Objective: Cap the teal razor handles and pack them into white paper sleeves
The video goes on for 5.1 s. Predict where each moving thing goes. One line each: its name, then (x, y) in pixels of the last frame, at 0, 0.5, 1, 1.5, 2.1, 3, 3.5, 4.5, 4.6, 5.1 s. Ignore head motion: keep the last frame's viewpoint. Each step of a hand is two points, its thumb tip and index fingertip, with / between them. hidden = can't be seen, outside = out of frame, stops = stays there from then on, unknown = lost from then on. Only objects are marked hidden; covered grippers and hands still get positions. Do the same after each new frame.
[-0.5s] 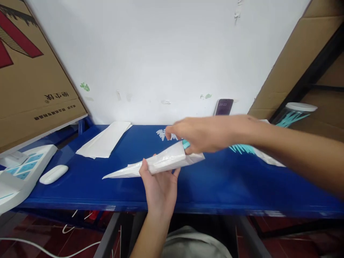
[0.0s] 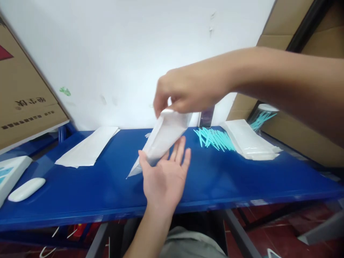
white padded sleeve: (164, 136) (224, 133) (243, 132) (240, 135) (244, 132) stops
bunch of teal razor handles: (210, 138) (210, 138) (210, 138) (210, 138) (210, 138) (209, 138) (200, 139) (194, 140) (195, 140) (181, 157)
left hand: (145, 149)/(167, 137) (206, 173)/(221, 183) (145, 131)/(146, 133) (120, 132)/(120, 133) (133, 139)/(133, 142) (133, 139)/(134, 142) (134, 141)/(135, 143) (133, 139)/(133, 142) (133, 139)/(134, 142) (135, 138)/(137, 142)

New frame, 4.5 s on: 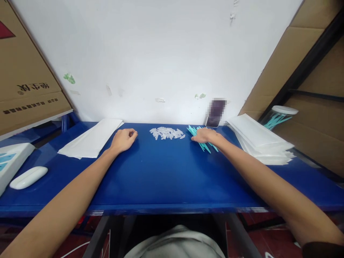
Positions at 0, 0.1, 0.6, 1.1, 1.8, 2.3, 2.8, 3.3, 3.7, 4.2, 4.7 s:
bunch of teal razor handles: (201, 139) (203, 139) (188, 155) (169, 163) (168, 164) (167, 165) (169, 165) stops
left hand: (137, 133)/(137, 137) (137, 133)/(137, 137) (140, 132)/(141, 136) (152, 139)/(150, 144) (164, 167)/(168, 150) (164, 157)/(170, 153) (154, 143)/(142, 151) (153, 147)/(150, 150) (154, 149)/(143, 156) (157, 154)/(155, 150) (163, 170)/(168, 146)
right hand: (191, 139)/(197, 137) (192, 139)/(198, 137) (192, 162)/(194, 160) (176, 161)/(183, 159) (174, 169)/(169, 159) (174, 167)/(169, 160) (175, 169)/(169, 168) (179, 165)/(179, 169) (178, 171)/(180, 171) (177, 167)/(177, 168) (175, 171)/(177, 163)

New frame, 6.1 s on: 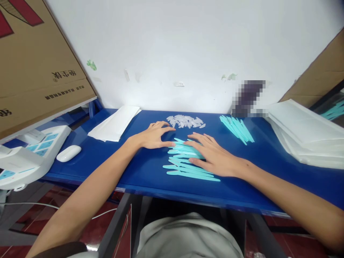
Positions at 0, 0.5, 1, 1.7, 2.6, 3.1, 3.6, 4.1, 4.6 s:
bunch of teal razor handles: (188, 161) (188, 161) (188, 161) (188, 162) (192, 167) (187, 168) (189, 168) (190, 168) (192, 166)
small bunch of teal razor handles: hidden hidden hidden hidden (196, 142) (204, 143) stops
left hand: (176, 145)/(176, 131) (175, 151)/(178, 132) (180, 154)/(182, 133) (180, 149)/(181, 133) (180, 150)/(181, 133) (180, 151)/(181, 133) (180, 150)/(181, 134) (179, 150)/(181, 133) (178, 145)/(180, 133)
right hand: (190, 161)/(183, 144) (193, 156)/(185, 144) (192, 155)/(186, 143) (193, 153)/(186, 143) (201, 144)/(198, 141) (189, 172)/(179, 157) (188, 162)/(179, 154) (191, 155)/(184, 150) (193, 149)/(188, 146)

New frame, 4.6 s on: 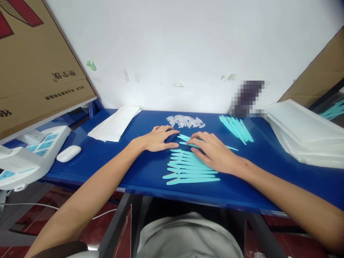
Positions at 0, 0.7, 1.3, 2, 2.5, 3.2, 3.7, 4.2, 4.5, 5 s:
small bunch of teal razor handles: (202, 142) (196, 142) (197, 141) (194, 139) (218, 137) (228, 125) (229, 130) stops
left hand: (178, 145)/(180, 133) (179, 140)/(180, 132) (186, 142)/(183, 130) (180, 134)/(182, 128) (178, 128)/(178, 126) (180, 137)/(181, 137) (182, 144)/(182, 137) (182, 150)/(184, 137) (182, 154)/(185, 137) (182, 160)/(187, 135)
right hand: (193, 149)/(188, 145) (199, 145)/(199, 146) (201, 142)/(201, 136) (192, 142)/(188, 137) (217, 139)/(216, 142) (207, 131)/(206, 132) (199, 149)/(201, 150) (196, 151)/(199, 148) (194, 155)/(197, 147) (192, 162)/(194, 145)

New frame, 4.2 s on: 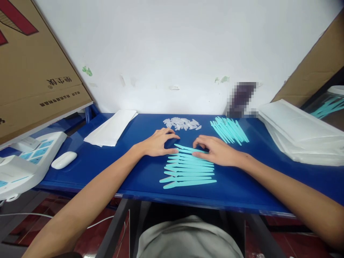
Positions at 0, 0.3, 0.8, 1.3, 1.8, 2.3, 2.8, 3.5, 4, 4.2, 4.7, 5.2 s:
teal razor handle: hidden hidden hidden hidden hidden (193, 149) (193, 149) (193, 148) (200, 143) (201, 145) (198, 139) (192, 139)
left hand: (179, 152)/(181, 140) (179, 157)/(182, 139) (179, 163)/(184, 138) (179, 166)/(185, 138) (179, 173)/(187, 140) (170, 133)/(174, 133) (166, 133)/(169, 128) (170, 135)/(179, 134) (172, 136)/(174, 137) (172, 137)/(172, 139) (172, 138)/(174, 138) (174, 138)/(176, 139)
right hand: (192, 154)/(195, 150) (191, 157)/(194, 149) (189, 165)/(191, 148) (191, 168)/(188, 146) (191, 173)/(184, 146) (191, 154)/(190, 147) (209, 149)/(200, 143) (199, 146)/(201, 147) (205, 147)/(206, 147) (206, 150)/(210, 153) (202, 142)/(204, 145) (199, 140)/(199, 144)

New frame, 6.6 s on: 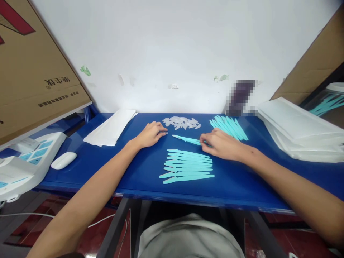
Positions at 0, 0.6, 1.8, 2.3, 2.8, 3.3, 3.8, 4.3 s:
teal razor handle: (189, 153) (189, 153) (188, 152) (191, 149) (194, 145) (191, 143) (192, 145) (190, 148)
small translucent razor cap: (166, 133) (172, 141) (176, 143) stops
small translucent razor cap: hidden hidden (170, 129) (165, 132) (170, 144) (173, 143) (176, 143) (176, 146)
left hand: (165, 133)/(168, 132) (172, 142)/(169, 142) (169, 132)/(173, 130) (161, 133)/(164, 134) (169, 146)/(168, 147) (174, 146)/(172, 147) (168, 131)/(171, 126) (163, 133)/(172, 132)
right hand: (203, 144)/(204, 148) (201, 138)/(202, 144) (196, 155)/(196, 155) (200, 149)/(204, 154) (205, 147)/(205, 150) (202, 144)/(204, 148) (197, 145)/(201, 143) (198, 157)/(198, 158)

